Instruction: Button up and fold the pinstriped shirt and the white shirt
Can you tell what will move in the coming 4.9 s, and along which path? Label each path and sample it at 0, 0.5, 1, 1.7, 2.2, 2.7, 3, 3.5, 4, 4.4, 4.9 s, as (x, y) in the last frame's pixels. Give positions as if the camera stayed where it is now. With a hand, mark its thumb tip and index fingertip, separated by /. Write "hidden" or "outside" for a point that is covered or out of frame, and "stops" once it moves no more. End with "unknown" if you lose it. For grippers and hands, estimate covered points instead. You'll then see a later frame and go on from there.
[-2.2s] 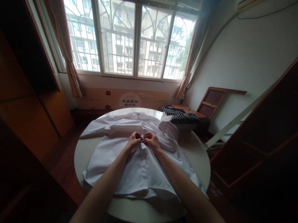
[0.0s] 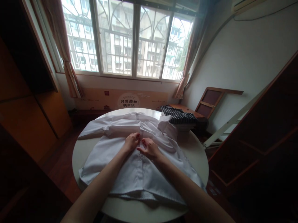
white button-up shirt: (140, 154) (139, 149) (140, 146) (141, 147) (145, 147) (144, 148) (143, 152) stops
left hand: (139, 139)/(140, 136) (140, 137)/(141, 133) (138, 134)/(139, 134) (137, 141)/(137, 140) (142, 155)/(141, 151) (143, 151)/(142, 151) (146, 149)/(143, 149) (146, 149)/(143, 147) (146, 150)/(143, 148) (145, 150)/(142, 148) (143, 151)/(143, 149)
right hand: (138, 149)/(141, 143) (140, 145)/(142, 141) (147, 144)/(146, 142) (147, 145)/(146, 147) (153, 145)/(153, 141) (148, 149)/(150, 152) (145, 149)/(145, 150) (144, 149)/(145, 150) unknown

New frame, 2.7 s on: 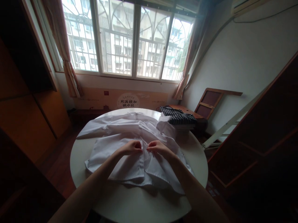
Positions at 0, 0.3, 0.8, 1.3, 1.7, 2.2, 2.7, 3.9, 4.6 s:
left hand: (142, 151)/(141, 151) (145, 149)/(142, 149) (145, 149)/(142, 148) (145, 150)/(142, 148) (144, 150)/(142, 148) (142, 152)/(143, 149) stops

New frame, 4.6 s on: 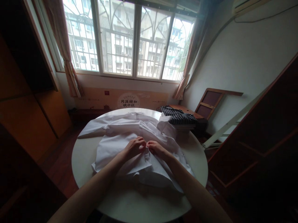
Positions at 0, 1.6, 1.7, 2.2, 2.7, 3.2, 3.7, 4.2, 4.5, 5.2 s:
white button-up shirt: (143, 152) (141, 154) (142, 145) (141, 150) (140, 150) (140, 150) (140, 151) (139, 167) (140, 167) (140, 171)
left hand: (144, 148)/(145, 148) (144, 148)/(143, 148) (144, 156)/(143, 150) (134, 185)/(144, 172) (138, 183)/(143, 178) (125, 188)/(132, 174) (93, 168)/(95, 158) (108, 149)/(109, 140) (116, 156)/(117, 147) (131, 149)/(128, 138)

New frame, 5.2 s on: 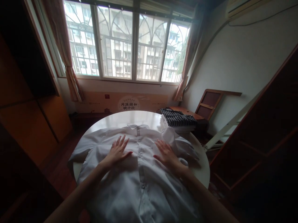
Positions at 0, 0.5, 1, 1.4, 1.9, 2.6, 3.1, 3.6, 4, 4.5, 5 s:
left hand: (131, 152)/(128, 140) (133, 149)/(129, 151) (136, 145)/(133, 138) unknown
right hand: (155, 155)/(155, 144) (154, 152)/(157, 152) (147, 145)/(148, 139) (147, 145)/(148, 139) (147, 145)/(148, 139) (147, 145)/(148, 139) (150, 129)/(152, 134) (150, 128)/(152, 129) (151, 126)/(152, 128) (151, 130)/(151, 130) (151, 131)/(151, 130)

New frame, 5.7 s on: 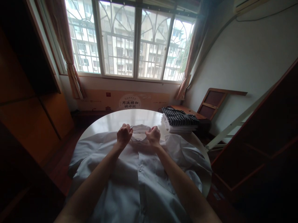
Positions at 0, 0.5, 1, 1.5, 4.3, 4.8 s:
left hand: (132, 129)/(130, 130) (125, 127)/(124, 127) (126, 128)/(125, 127) (126, 127)/(129, 127) (141, 147)/(142, 146) (132, 143)/(136, 140)
right hand: (147, 131)/(151, 129) (154, 132)/(154, 132) (154, 130)/(154, 128) (153, 129)/(151, 129) unknown

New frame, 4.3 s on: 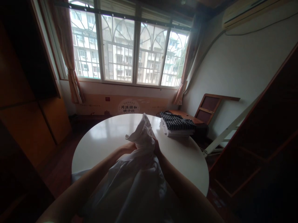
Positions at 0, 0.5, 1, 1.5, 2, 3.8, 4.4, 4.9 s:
white button-up shirt: (137, 177) (138, 177) (140, 171) (139, 175) (145, 164) (144, 165) (146, 167) (148, 168)
left hand: (140, 151)/(141, 150) (132, 147)/(135, 144) (116, 129)/(116, 128) (136, 149)/(136, 146) (107, 135)/(107, 132) (113, 139)/(115, 136) (113, 139)/(116, 137) (113, 138)/(114, 134)

